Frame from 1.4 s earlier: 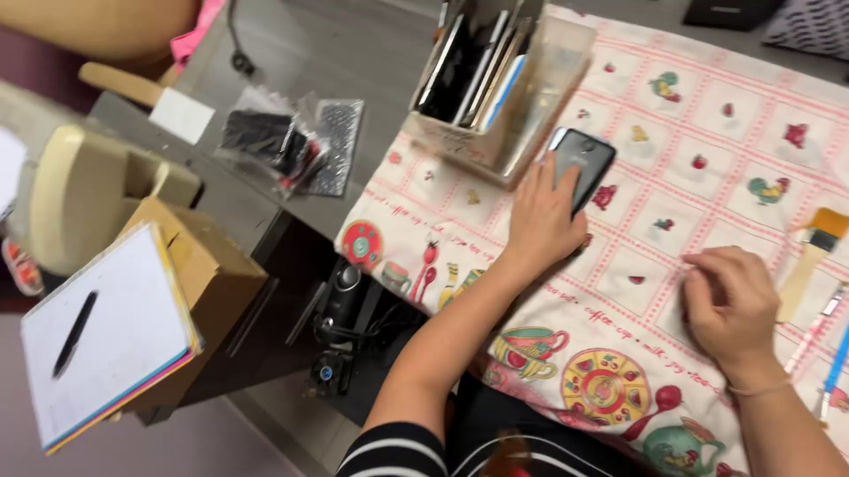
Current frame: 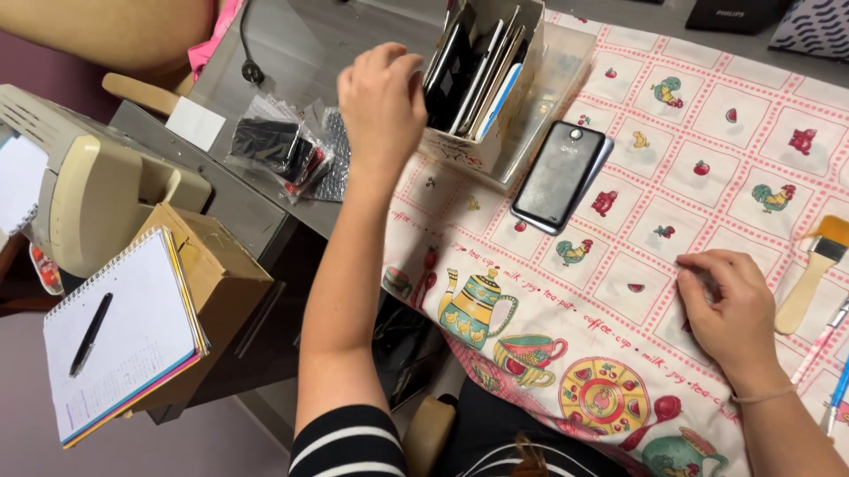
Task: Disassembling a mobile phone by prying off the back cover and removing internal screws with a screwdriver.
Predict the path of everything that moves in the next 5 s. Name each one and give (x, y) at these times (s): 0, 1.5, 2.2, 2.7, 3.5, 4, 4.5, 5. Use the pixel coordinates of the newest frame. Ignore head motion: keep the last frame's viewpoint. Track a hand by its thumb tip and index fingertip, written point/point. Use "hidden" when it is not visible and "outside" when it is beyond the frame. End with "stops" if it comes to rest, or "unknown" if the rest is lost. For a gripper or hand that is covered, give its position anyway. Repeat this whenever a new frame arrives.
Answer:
grey phone: hidden hidden hidden hidden hidden hidden (488, 39) (479, 77)
bunch of assorted phones: (478, 76) (475, 71) (474, 56) (452, 92) (440, 73) (475, 102) (464, 109) (462, 100)
left hand: (415, 77)/(421, 61) (457, 70)/(467, 32) (482, 98)/(463, 32) (496, 45)/(505, 23) (503, 41)/(507, 48) (525, 14)/(497, 36) outside (508, 11)/(498, 13)

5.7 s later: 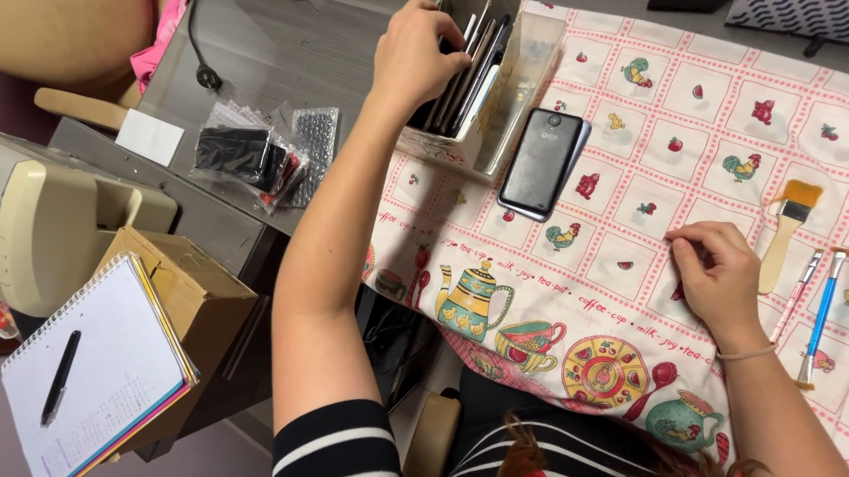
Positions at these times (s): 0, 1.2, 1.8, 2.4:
teal phone with red heart: hidden hidden (528, 43) (746, 217)
left hand: (470, 60)/(462, 49) (453, 66)/(426, 61) outside/(534, 68) (753, 171)/(746, 197)
right hand: (679, 239)/(671, 237) (682, 240)/(675, 238) (680, 236)/(672, 233) (757, 253)/(743, 289)

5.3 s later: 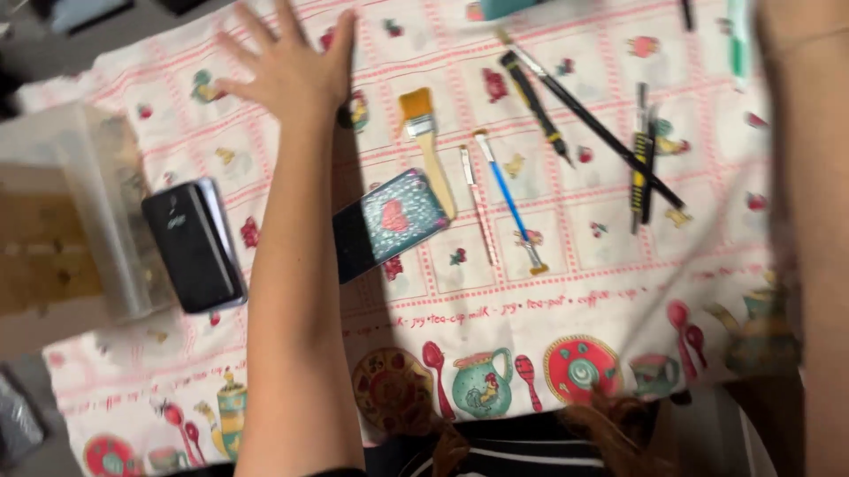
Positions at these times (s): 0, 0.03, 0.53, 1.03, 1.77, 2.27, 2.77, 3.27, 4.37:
teal phone with red heart: (385, 225) (385, 225) (411, 196) (315, 152) (348, 168) (324, 165) (330, 176) (352, 182) (367, 202)
black and yellow pry tool: (639, 159) (639, 159) (639, 159) (639, 159) hidden hidden hidden (515, 207) (528, 215)
wide wooden-handled brush: (428, 152) (428, 152) (428, 152) (421, 164) (584, 185) (454, 282) stops
thin blue brush: (508, 201) (508, 201) (508, 201) (551, 211) (642, 231) (577, 269) stops
thin pink and white brush: (476, 205) (476, 205) (476, 205) (532, 214) (649, 231) (578, 265) stops
long black paintbrush: (593, 119) (593, 119) (611, 91) (596, 91) stops
left hand: (350, 12)/outside (349, 12)/outside (434, 237)/(369, 180) (305, 138)/(300, 138) (331, 155)/(331, 141) (270, 142)/(317, 115) (276, 154)/(302, 111) (285, 149)/(324, 141) (316, 182)/(333, 157)
right hand: (697, 7)/outside (686, 17)/(724, 6) (626, 118)/(700, 65) (420, 188)/(460, 130) (692, 125)/(684, 116) unknown

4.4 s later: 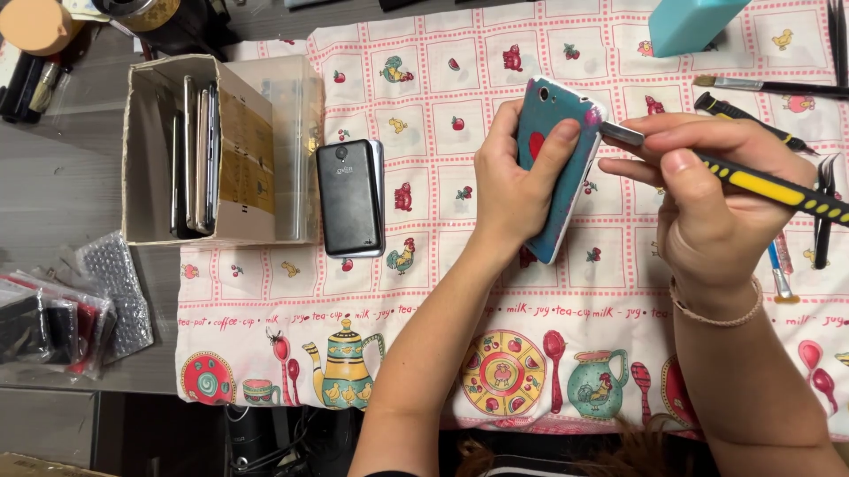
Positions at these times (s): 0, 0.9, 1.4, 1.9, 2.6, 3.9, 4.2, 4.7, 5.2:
teal phone with red heart: (557, 170) (550, 160) (550, 159) (544, 158) (471, 152) (438, 155) (447, 159) (428, 158) (425, 156)
black and yellow pry tool: (756, 183) (753, 162) (741, 167) (752, 178) (658, 248) (589, 299) (598, 300) (607, 303) (618, 289)
left hand: (570, 125)/(554, 120) (577, 126)/(526, 109) (574, 122)/(534, 115) (486, 102)/(576, 76) (391, 135)/(445, 99) (354, 161)/(403, 116) (358, 161)/(423, 114) (340, 167)/(409, 110) (336, 167)/(377, 111)
right hand: (678, 142)/(658, 139) (669, 127)/(660, 130) (658, 129)/(648, 128) (685, 128)/(703, 118) (582, 226)/(574, 222) (530, 266)/(529, 257) (536, 274)/(547, 255) (546, 270)/(545, 258) (553, 259)/(552, 251)

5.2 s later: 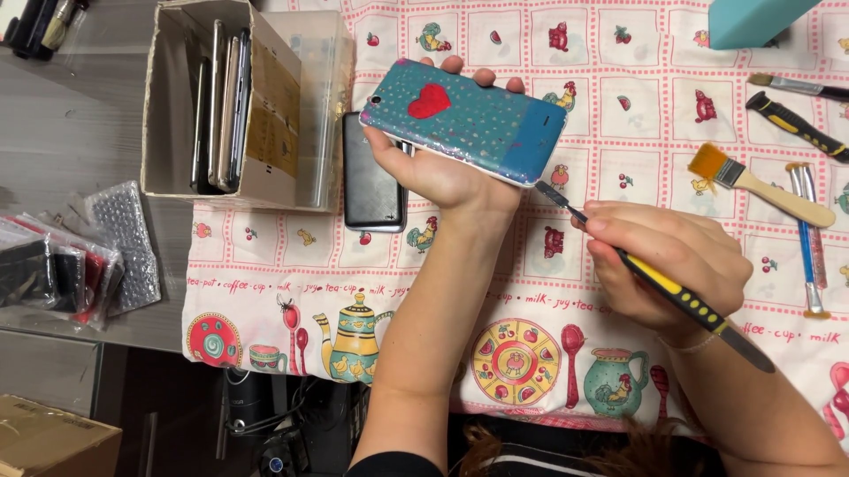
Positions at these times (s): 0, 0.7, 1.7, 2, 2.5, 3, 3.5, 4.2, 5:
black and yellow pry tool: (654, 277) (633, 294) (651, 295) (636, 292) (658, 308) (623, 300) (626, 310) (613, 304) (714, 193)
left hand: (370, 125)/(420, 69) (368, 128)/(448, 72) (370, 126)/(438, 70) (365, 125)/(438, 71) (378, 133)/(450, 79) (371, 127)/(452, 80) (380, 133)/(456, 83) (365, 166)/(386, 76) (391, 100)/(457, 72)
right hand: (596, 238)/(595, 230) (581, 256)/(595, 242) (589, 252)/(598, 241) (581, 259)/(580, 244) (605, 266)/(608, 247) (581, 267)/(579, 249) (582, 276)/(589, 254) (575, 274)/(581, 253) (659, 189)/(804, 161)

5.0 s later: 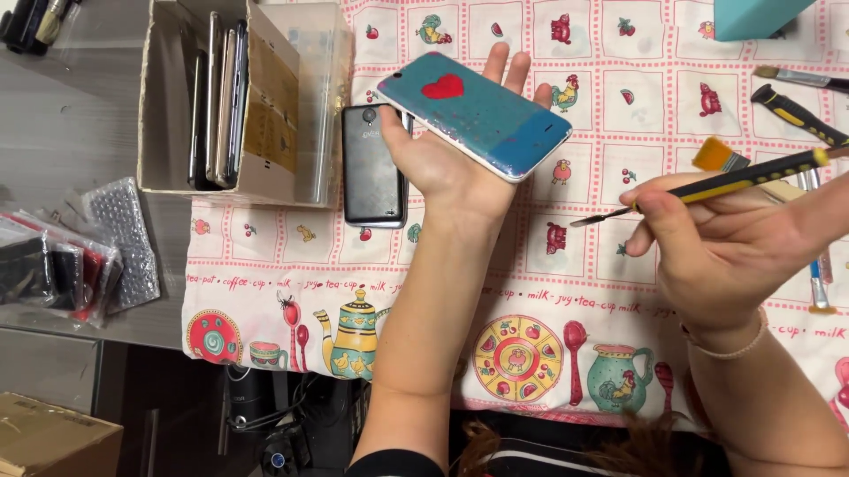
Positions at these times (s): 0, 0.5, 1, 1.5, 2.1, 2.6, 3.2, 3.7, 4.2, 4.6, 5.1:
teal phone with red heart: (474, 117) (472, 91) (477, 117) (469, 119) (469, 124) (471, 125) (475, 128) (475, 131) (486, 123) (488, 124) (491, 128)
black and yellow pry tool: (716, 186) (733, 211) (681, 256) (672, 280) (607, 308) (614, 318) (633, 325) (616, 328) (638, 299) (631, 306) (679, 314)
left hand: (387, 93)/(455, 62) (382, 77)/(483, 27) (388, 124)/(483, 50) (379, 133)/(468, 50) (376, 141)/(469, 56) (379, 143)/(473, 56) (387, 149)/(476, 59) (385, 151)/(477, 63) (384, 130)/(496, 46) (382, 125)/(502, 43) (385, 132)/(506, 45)
right hand: (660, 182)/(809, 152) (645, 256)/(713, 165) (615, 224)/(635, 204) (606, 245)/(621, 241) (567, 272)/(591, 262) (573, 276)/(593, 269) (592, 282)/(612, 273) (577, 280)/(604, 276) (587, 263)/(612, 252) (580, 278)/(587, 264) (615, 280)/(617, 256)

